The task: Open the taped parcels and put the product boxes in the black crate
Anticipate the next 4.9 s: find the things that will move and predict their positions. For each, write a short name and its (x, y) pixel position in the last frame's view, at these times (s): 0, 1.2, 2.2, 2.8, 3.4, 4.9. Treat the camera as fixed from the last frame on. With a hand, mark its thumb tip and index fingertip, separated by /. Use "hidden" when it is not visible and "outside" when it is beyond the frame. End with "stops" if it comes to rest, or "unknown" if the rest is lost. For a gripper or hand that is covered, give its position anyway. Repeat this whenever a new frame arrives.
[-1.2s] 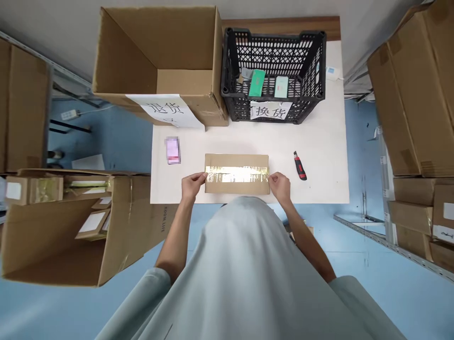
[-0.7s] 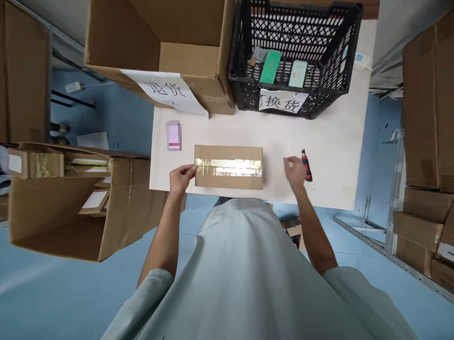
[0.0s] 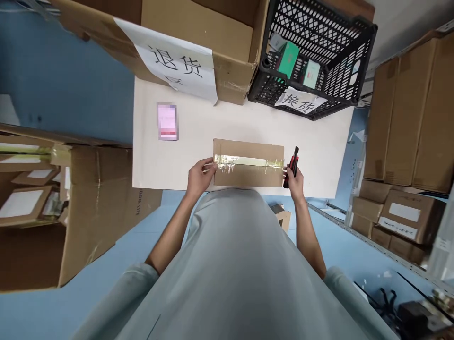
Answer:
taped cardboard parcel: (248, 163) (236, 161) (239, 162) (245, 162) (244, 163) (217, 163)
red and black utility knife: (292, 167) (228, 167) (264, 170) (294, 173) (288, 172) (263, 167)
left hand: (218, 164)/(215, 159) (213, 164)/(216, 154) (211, 163)/(214, 153) (215, 161)/(213, 153) (220, 161)/(218, 154) (196, 166)/(202, 150)
right hand: (289, 166)/(286, 166) (225, 168)/(230, 160) (263, 171)/(263, 168) (292, 174)/(289, 172) (285, 171)/(278, 168) (262, 166)/(259, 160)

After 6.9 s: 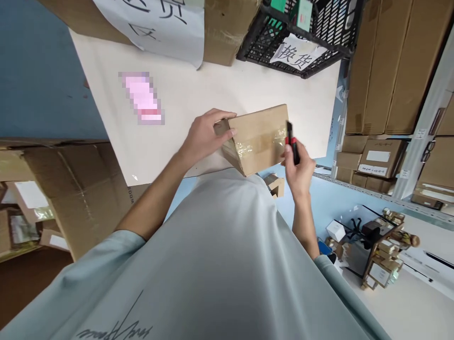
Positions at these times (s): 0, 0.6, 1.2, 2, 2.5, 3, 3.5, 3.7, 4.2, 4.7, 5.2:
taped cardboard parcel: (255, 139) (258, 138) (257, 139) (260, 139) (261, 140) (272, 136) (261, 136) stops
red and black utility knife: hidden (248, 164) (246, 166) (243, 168) (241, 175) (300, 150) (294, 142) (292, 142) (290, 145) (290, 141) (288, 140)
left hand: (236, 132)/(237, 117) (236, 136)/(235, 119) (240, 135)/(237, 119) (239, 135)/(235, 122) (242, 132)/(233, 120) (283, 138)/(274, 124) (283, 137)/(281, 128) stops

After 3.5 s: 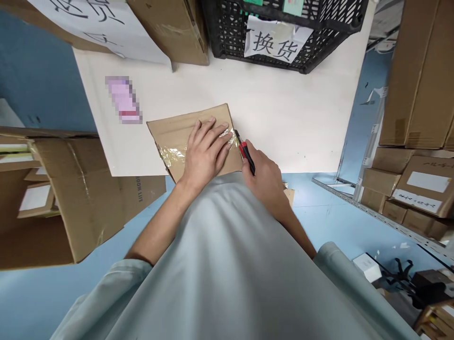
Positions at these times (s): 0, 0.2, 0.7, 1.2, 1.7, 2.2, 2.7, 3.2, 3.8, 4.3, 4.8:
taped cardboard parcel: (195, 144) (193, 143) (192, 143) (191, 142) (194, 142) (198, 144) (198, 143) (194, 143) (201, 142) (195, 143) (185, 152)
red and black utility knife: (246, 153) (243, 153) (241, 156) (239, 152) (238, 150) (243, 169) (246, 169) (241, 165) (246, 164) (263, 161) (255, 141)
left hand: (229, 146)/(232, 134) (230, 147)/(233, 135) (229, 149)/(235, 135) (229, 148)/(236, 135) (229, 149)/(236, 136) (228, 148)/(232, 138) (230, 149)/(235, 135) (227, 150)/(237, 136) (231, 154)/(241, 136) (220, 158)/(220, 132) (161, 173)/(149, 152)
right hand: (248, 161)/(244, 140) (245, 162)/(242, 140) (239, 164)/(241, 139) (237, 161)/(239, 138) (237, 168)/(242, 145) (244, 183)/(245, 161) (248, 183)/(247, 160) (241, 179)/(245, 155) (243, 174)/(254, 152) (255, 167)/(261, 152) (250, 136)/(251, 139)

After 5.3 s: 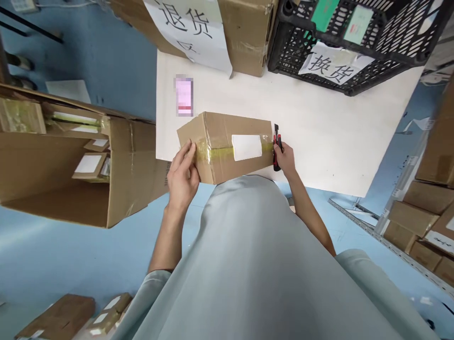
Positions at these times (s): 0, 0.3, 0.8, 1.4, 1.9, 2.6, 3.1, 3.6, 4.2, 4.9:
taped cardboard parcel: (227, 147) (259, 145) (254, 145) (251, 147) (252, 148) (256, 146) (253, 146) (254, 145) (248, 144) (226, 135)
red and black utility knife: (277, 148) (302, 158) (292, 152) (239, 149) (243, 149) (312, 160) (309, 160) (309, 157) (304, 158) (275, 153)
left hand: (196, 161)/(197, 142) (219, 148)/(224, 135) (223, 144)/(228, 131) (225, 150)/(231, 137) (226, 149)/(230, 138) (228, 144)/(225, 134) (223, 146)/(224, 133) (230, 145)/(229, 134) (233, 146)/(229, 129) (212, 144)/(219, 117)
right hand: (275, 142)/(276, 151) (300, 155)/(297, 158) (286, 155)/(289, 149) (235, 149)/(240, 145) (249, 154)/(245, 147) (316, 165)/(309, 159) (314, 161)/(307, 158) (312, 161)/(306, 159) (304, 153)/(295, 155) (273, 147)/(269, 153)

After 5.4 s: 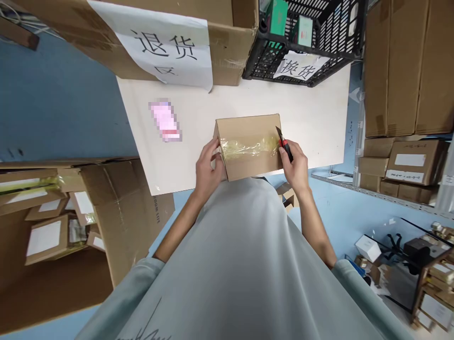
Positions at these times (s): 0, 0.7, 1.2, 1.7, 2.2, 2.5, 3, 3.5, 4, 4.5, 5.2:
taped cardboard parcel: (249, 147) (243, 153) (244, 153) (243, 155) (245, 154) (250, 151) (251, 149) (249, 150) (243, 153) (244, 151) (249, 151)
red and black utility knife: (285, 145) (225, 173) (211, 174) (215, 193) (265, 177) (299, 166) (344, 147) (337, 145) (299, 153) (294, 167) (305, 142)
left hand: (221, 152)/(220, 135) (221, 144)/(215, 136) (218, 145)/(215, 135) (219, 144)/(213, 137) (221, 142)/(215, 129) (266, 153)/(261, 142) (277, 149)/(276, 142) (277, 149)/(275, 144) (276, 155)/(278, 146) (272, 153)/(275, 148) (245, 160)/(224, 144)
right hand: (281, 147)/(275, 141) (233, 173)/(235, 158) (227, 176)/(231, 158) (238, 204)/(232, 185) (263, 180)/(266, 165) (289, 169)/(285, 160) (292, 160)/(281, 153) (287, 156)/(275, 148) (278, 164)/(278, 149) (288, 180)/(288, 168) (294, 147)/(296, 139)

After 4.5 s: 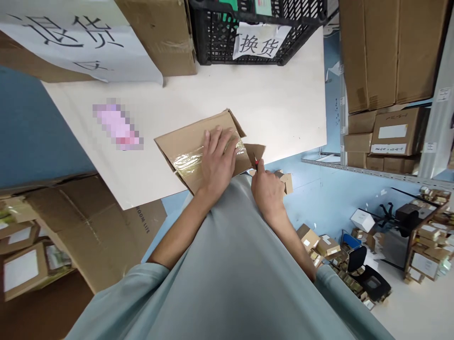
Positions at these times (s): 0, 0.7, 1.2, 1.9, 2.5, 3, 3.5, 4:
taped cardboard parcel: (204, 151) (208, 151) (196, 160) (175, 166) (213, 137) (234, 131) (237, 130) (233, 133)
red and black utility knife: (257, 163) (276, 130) (274, 125) (300, 119) stops
left hand: (236, 149)/(241, 142) (204, 161)/(174, 147) (175, 172)/(150, 164) (117, 182)/(104, 178) unknown
right hand: (261, 175)/(262, 162) (270, 136)/(273, 127) (260, 135)/(260, 127) (224, 143)/(221, 147) (257, 127)/(251, 127) (271, 123)/(269, 113) (265, 115)/(262, 103) (254, 91)/(255, 83)

